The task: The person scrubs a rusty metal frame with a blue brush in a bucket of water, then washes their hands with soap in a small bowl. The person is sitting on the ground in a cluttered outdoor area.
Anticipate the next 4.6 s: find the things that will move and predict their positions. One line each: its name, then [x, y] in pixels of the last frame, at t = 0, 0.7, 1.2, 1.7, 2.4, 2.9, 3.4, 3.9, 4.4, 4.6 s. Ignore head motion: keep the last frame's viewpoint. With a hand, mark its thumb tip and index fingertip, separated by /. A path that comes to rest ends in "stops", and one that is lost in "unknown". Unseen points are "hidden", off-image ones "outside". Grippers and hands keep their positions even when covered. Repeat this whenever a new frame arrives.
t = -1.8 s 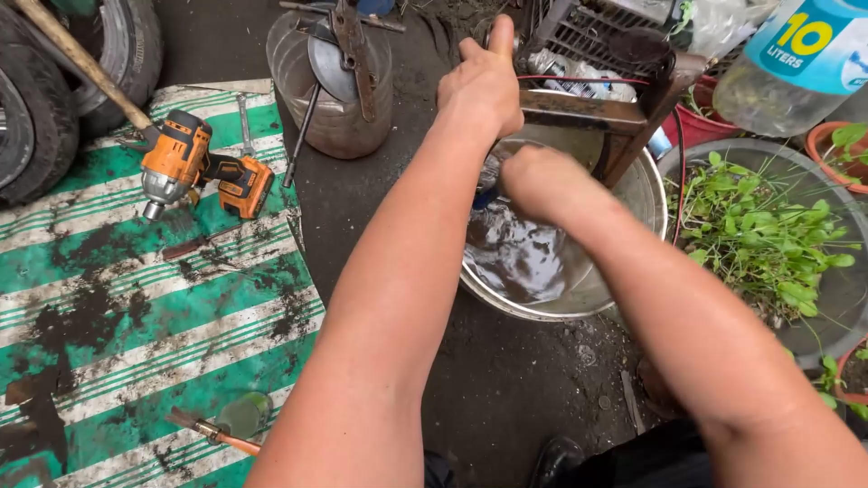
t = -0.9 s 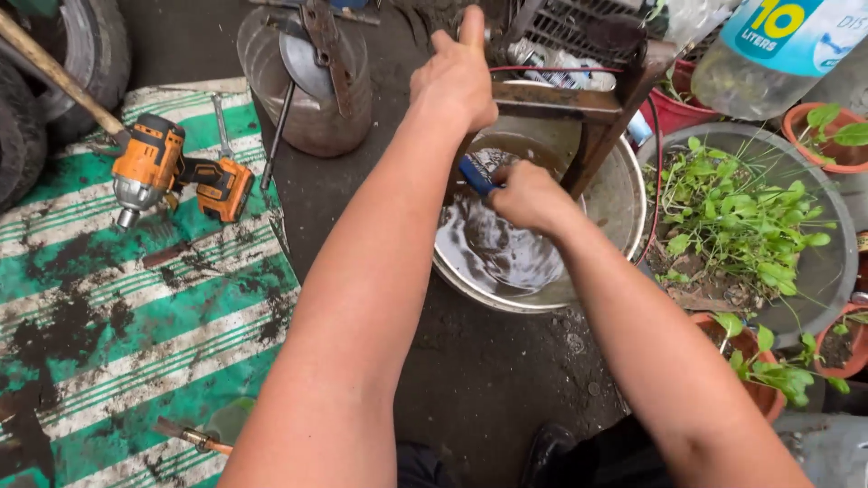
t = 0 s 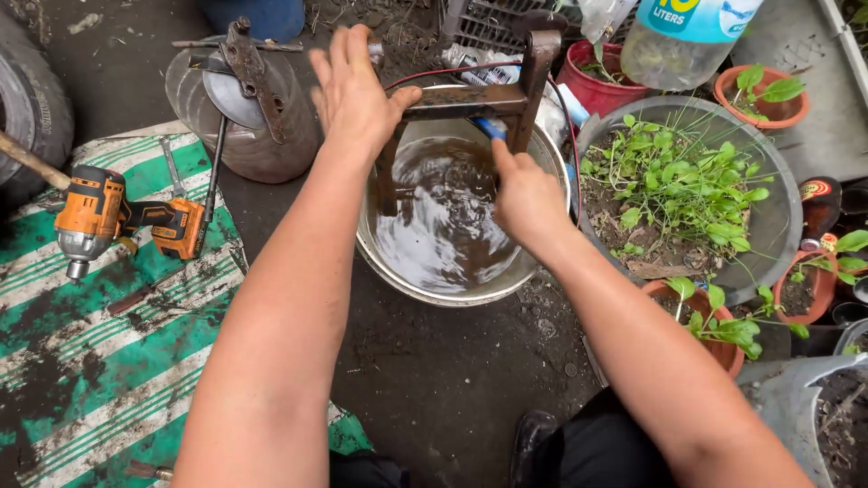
blue scrub brush: [492, 133] [458, 162] [433, 182] [447, 185] [471, 172] [493, 172] [492, 173] [498, 176] [490, 199] [487, 174]
left hand: [414, 91]/[370, 38] [440, 50]/[407, 51] [439, 53]/[400, 68] [431, 58]/[394, 69] [428, 57]/[392, 68] [432, 57]/[399, 67] [431, 58]/[400, 67] [426, 59]/[398, 66] stops
right hand: [517, 196]/[498, 137] [480, 225]/[479, 235] [427, 221]/[444, 184] [436, 222]/[451, 189] [456, 193]/[479, 167] [482, 192]/[504, 160] [480, 184]/[487, 160] [492, 179]/[488, 166] [476, 206]/[473, 204] [478, 176]/[477, 181]

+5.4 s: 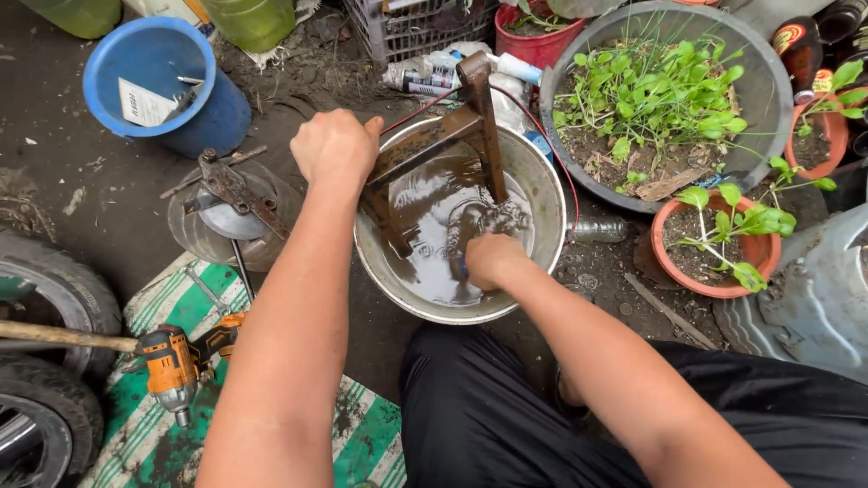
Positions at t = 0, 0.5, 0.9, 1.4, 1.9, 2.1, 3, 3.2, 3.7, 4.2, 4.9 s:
rusty metal swingarm frame: [434, 141] [436, 144] [434, 143] [438, 145] [435, 142] [440, 140] [442, 140] [448, 137] [448, 136] [446, 137] [453, 133]
blue scrub brush: [464, 264] [471, 195] [470, 205] [483, 205] [470, 191] [492, 215] [529, 175] [489, 150] [493, 174] [493, 230] [511, 219]
left hand: [380, 126]/[352, 139] [382, 124]/[355, 139] [382, 125]/[356, 141] [383, 124]/[357, 140] [378, 122]/[355, 134] [382, 123]/[360, 135] [393, 112]/[367, 140] [396, 110]/[371, 135] [395, 108]/[372, 133] [396, 106]/[373, 139] [399, 104]/[384, 124]
right hand: [478, 265]/[481, 263] [468, 194]/[461, 198] [457, 211]/[461, 217] [468, 214]/[471, 231] [457, 191]/[461, 199] [476, 224]/[482, 234] [559, 188]/[575, 183] [520, 133]/[529, 122] [521, 157]/[534, 158] [527, 239]/[535, 236] [505, 249]/[508, 240]

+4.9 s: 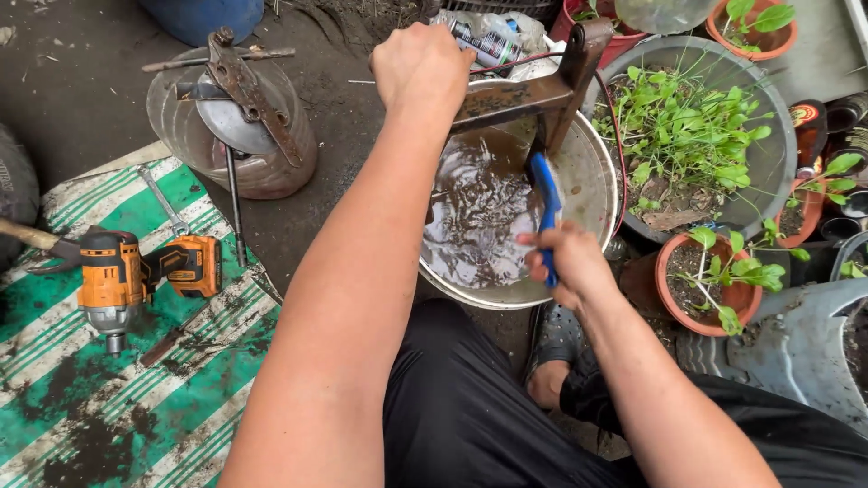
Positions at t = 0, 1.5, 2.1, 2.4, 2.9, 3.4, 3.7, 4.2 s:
blue scrub brush: [549, 210] [505, 230] [551, 169] [524, 182] [525, 191] [538, 174] [548, 162] [543, 164]
left hand: [470, 49]/[443, 66] [468, 52]/[430, 78] [465, 50]/[428, 79] [469, 50]/[426, 77] [468, 50]/[426, 71] [468, 53]/[419, 86] [469, 53]/[420, 89] [461, 56]/[429, 69]
right hand: [535, 240]/[538, 232] [517, 263]/[514, 253] [546, 207]/[547, 200] [524, 224]/[521, 220] [522, 231]/[524, 208] [528, 246]/[528, 242] [550, 197]/[549, 198] [531, 210]/[541, 204]

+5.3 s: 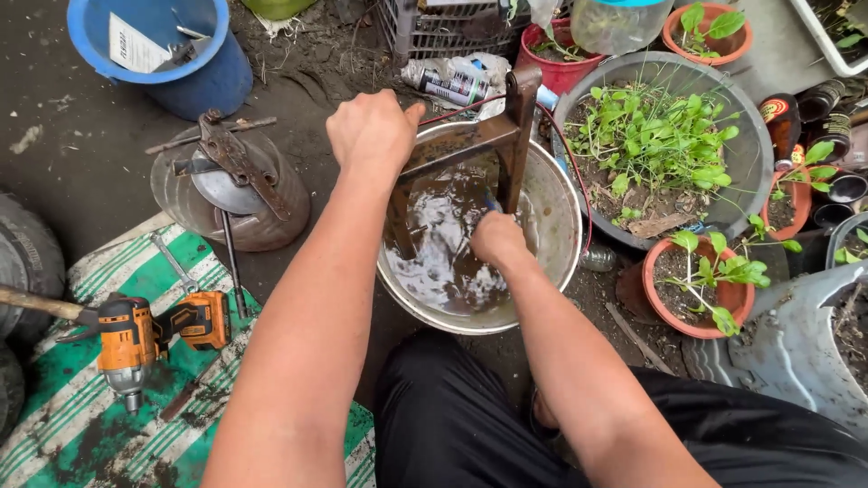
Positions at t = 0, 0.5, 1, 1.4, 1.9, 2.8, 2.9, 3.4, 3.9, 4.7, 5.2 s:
blue scrub brush: [492, 207] [548, 195] [518, 221] [526, 188] [538, 121] [532, 138] [516, 151] [506, 172] [524, 185] [514, 108] [508, 162]
left hand: [416, 106]/[390, 114] [422, 103]/[386, 129] [423, 101]/[386, 131] [424, 100]/[387, 126] [418, 97]/[382, 120] [419, 97]/[385, 121] [418, 97]/[385, 118] [418, 96]/[384, 123] [419, 96]/[385, 122] [411, 103]/[384, 109] [411, 104]/[382, 113]
right hand: [482, 236]/[489, 238] [591, 204]/[599, 215] [542, 215]/[545, 211] [551, 151]/[554, 161] [601, 101]/[604, 88] [559, 158]/[584, 150] [546, 124]/[575, 122] [538, 138]/[565, 151] [556, 178]/[573, 189] [510, 129]/[484, 163] [501, 169]/[486, 184]

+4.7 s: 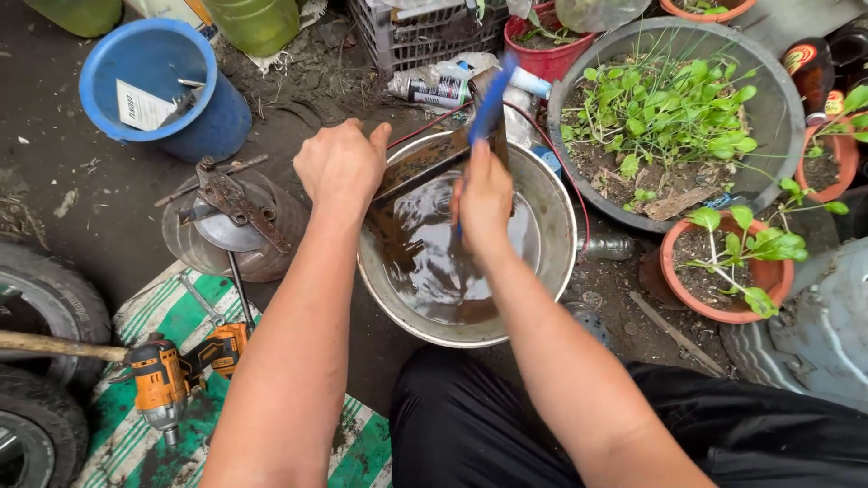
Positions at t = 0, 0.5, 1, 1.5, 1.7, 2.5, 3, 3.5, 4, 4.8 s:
rusty metal swingarm frame: [437, 156] [440, 161] [451, 157] [464, 202] [459, 170] [443, 175] [443, 200] [412, 199] [342, 192] [359, 205]
blue scrub brush: [484, 119] [486, 175] [571, 252] [501, 283] [478, 293] [642, 182] [658, 184] [620, 172] [649, 80] [647, 71]
left hand: [382, 130]/[360, 139] [382, 132]/[359, 142] [391, 132]/[368, 149] [419, 207]/[384, 199] [475, 180]/[423, 158] [426, 209]/[420, 180] [396, 217]/[410, 180] [372, 213]/[370, 170] [138, 306]/[72, 334] [319, 325]/[293, 332]
right hand: [482, 141]/[463, 179] [480, 182]/[466, 200] [620, 287]/[601, 269] [473, 295]/[480, 299] [495, 278]/[504, 288] [698, 198]/[684, 192] [727, 188]/[682, 188] [655, 191]/[656, 167] [666, 122]/[661, 133] [648, 126]/[650, 129]

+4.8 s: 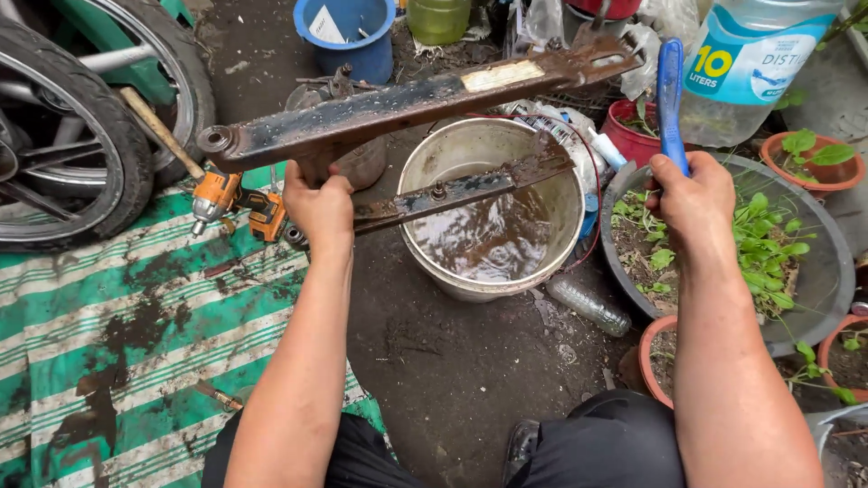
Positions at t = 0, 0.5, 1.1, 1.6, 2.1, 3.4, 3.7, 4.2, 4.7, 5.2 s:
rusty metal swingarm frame: [420, 115] [489, 130] [481, 127] [502, 119] [493, 120] [460, 75] [462, 81] [458, 66] [467, 74] [472, 75]
blue scrub brush: [671, 115] [654, 90] [513, 238] [537, 218] [372, 189] [384, 192] [357, 127] [375, 144] [357, 182] [343, 150]
left hand: [342, 183]/[324, 171] [412, 186]/[404, 183] [420, 185]/[351, 138] [379, 200]/[325, 175] [386, 223]/[365, 174] [359, 200]/[338, 150] [360, 198]/[342, 151] [355, 190]/[331, 144] [351, 208]/[343, 147] [355, 189]/[342, 152]
right hand: [657, 160]/[658, 167] [666, 145]/[660, 149] [548, 237]/[554, 247] [590, 232]/[566, 220] [414, 223]/[399, 199] [407, 244]/[400, 207] [377, 165]/[376, 140] [395, 190]/[393, 162] [383, 229]/[374, 199] [372, 184]/[366, 161]

